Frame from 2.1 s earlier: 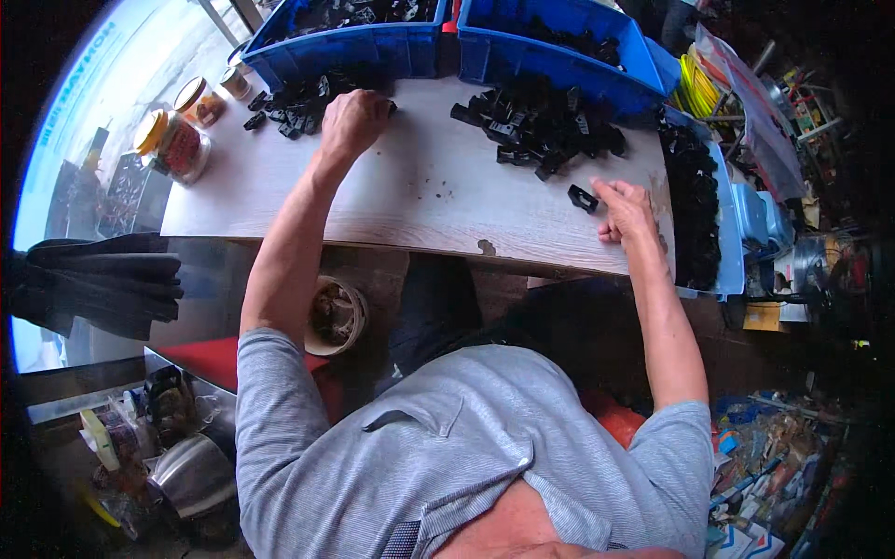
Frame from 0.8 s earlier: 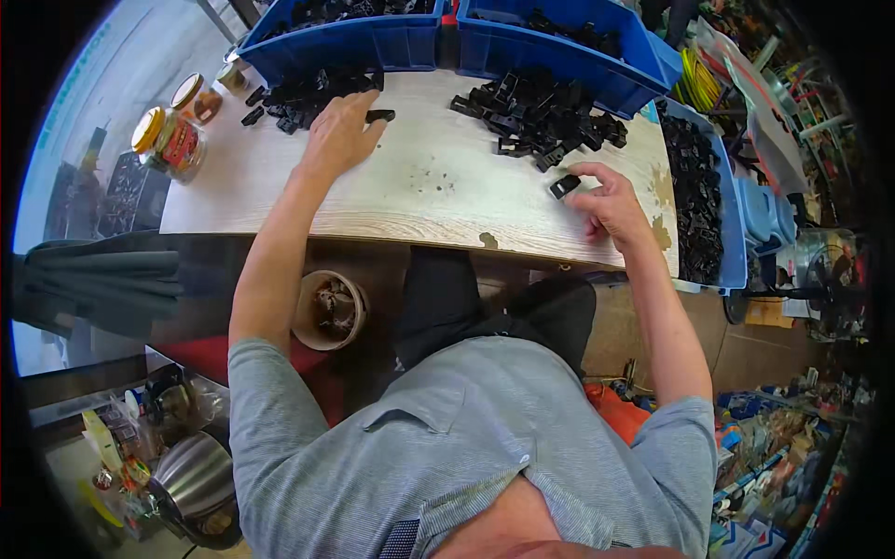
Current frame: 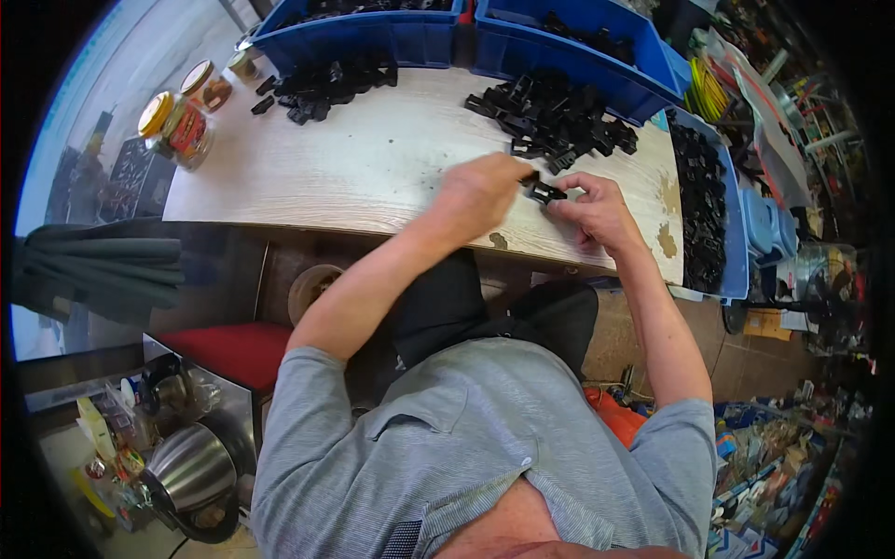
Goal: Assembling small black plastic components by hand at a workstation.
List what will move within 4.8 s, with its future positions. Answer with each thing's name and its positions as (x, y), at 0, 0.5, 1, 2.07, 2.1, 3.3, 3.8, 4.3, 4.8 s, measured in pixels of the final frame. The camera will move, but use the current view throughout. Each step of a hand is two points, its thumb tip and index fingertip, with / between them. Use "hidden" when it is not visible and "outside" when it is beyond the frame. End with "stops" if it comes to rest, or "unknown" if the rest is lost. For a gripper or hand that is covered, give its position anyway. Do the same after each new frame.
black plastic housing: (545, 193) (555, 195) (586, 183) hidden hidden hidden hidden hidden hidden
small black plastic insert: (529, 179) (557, 179) (582, 180) hidden hidden hidden hidden hidden hidden
black plastic housing: hidden hidden hidden (628, 148) (629, 148) (612, 172) (608, 173) (555, 178) (545, 178)
small black plastic insert: hidden hidden hidden (423, 84) (423, 84) (445, 118) (452, 129) (514, 144) (517, 156)
left hand: (514, 184)/(526, 169) (532, 205)/(553, 189) (390, 73)/(392, 63) (413, 84)/(416, 80) (413, 86)/(419, 79) (421, 129)/(432, 116) (431, 131)/(445, 122) (510, 155)/(506, 137) (536, 163)/(534, 148)
right hand: (553, 205)/(556, 193) (549, 206)/(550, 193) (586, 198)/(590, 193) (629, 148)/(629, 153) (630, 149)/(630, 154) (609, 181)/(613, 185) (606, 183)/(611, 190) (558, 182)/(561, 186) (542, 172)/(544, 178)

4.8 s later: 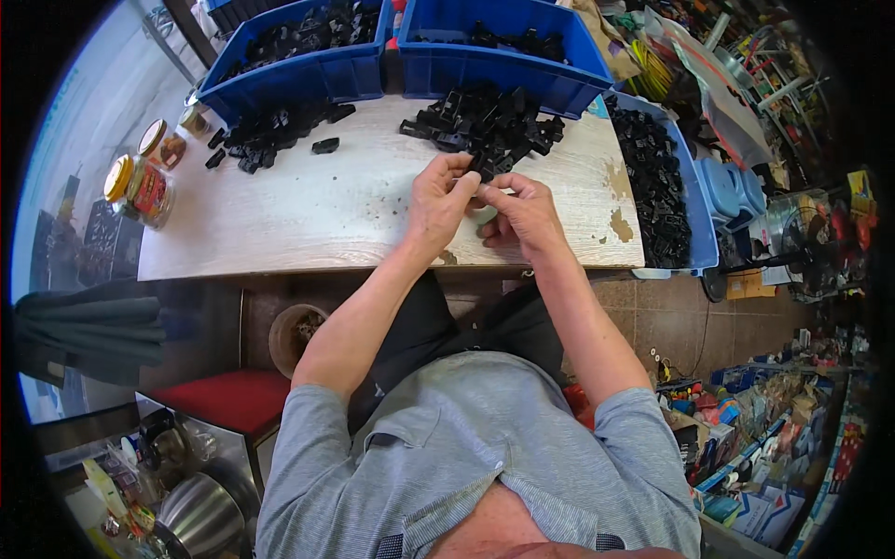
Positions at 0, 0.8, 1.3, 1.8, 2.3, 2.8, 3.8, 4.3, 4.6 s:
black plastic housing: (487, 188) (471, 191) (469, 194) (468, 197) (474, 195) (472, 197) (577, 148) hidden hidden
small black plastic insert: (457, 171) (464, 189) (462, 193) (462, 194) (467, 195) (467, 196) (577, 148) hidden hidden
small black plastic insert: (326, 145) (326, 145) (326, 145) (326, 145) (326, 145) (326, 145) (330, 143) (357, 144) (361, 156)
left hand: (475, 175)/(473, 161) (453, 192)/(463, 178) (450, 194)/(462, 180) (448, 194)/(461, 180) (452, 195)/(469, 181) (451, 200)/(471, 186) (321, 150)/(322, 137) (355, 151)/(355, 136) (361, 166)/(360, 148)
right hand: (482, 183)/(486, 189) (466, 202)/(474, 192) (463, 207)/(472, 198) (465, 208)/(472, 198) (465, 205)/(473, 195) (468, 209)/(471, 195) (582, 160)/(582, 160) (536, 152)/(544, 143) (541, 156)/(544, 158)

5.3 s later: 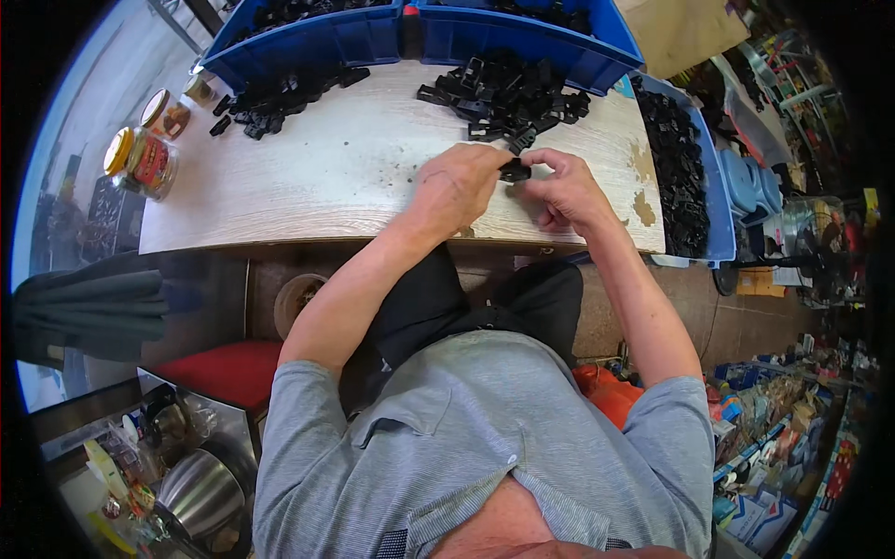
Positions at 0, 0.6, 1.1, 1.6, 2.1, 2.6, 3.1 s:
small black plastic insert: (509, 168) hidden hidden (633, 142) hidden hidden hidden
black plastic housing: (519, 172) (533, 175) (528, 177) (634, 144) hidden hidden hidden
small black plastic insert: (354, 75) (354, 75) (354, 75) (358, 70) (381, 76) (392, 84) (400, 88)
black plastic housing: hidden hidden hidden hidden (583, 108) (597, 116) (570, 139)
left hand: (493, 170)/(503, 152) (511, 178)/(532, 166) (500, 190)/(521, 169) (361, 86)/(363, 74) (374, 84)/(378, 80) (383, 90)/(383, 71) (391, 97)/(397, 78)
right hand: (517, 182)/(519, 167) (519, 184)/(522, 172) (518, 187)/(521, 173) (642, 139)/(643, 143) (588, 108)/(591, 117) (596, 120)/(598, 127) (574, 151)/(575, 151)

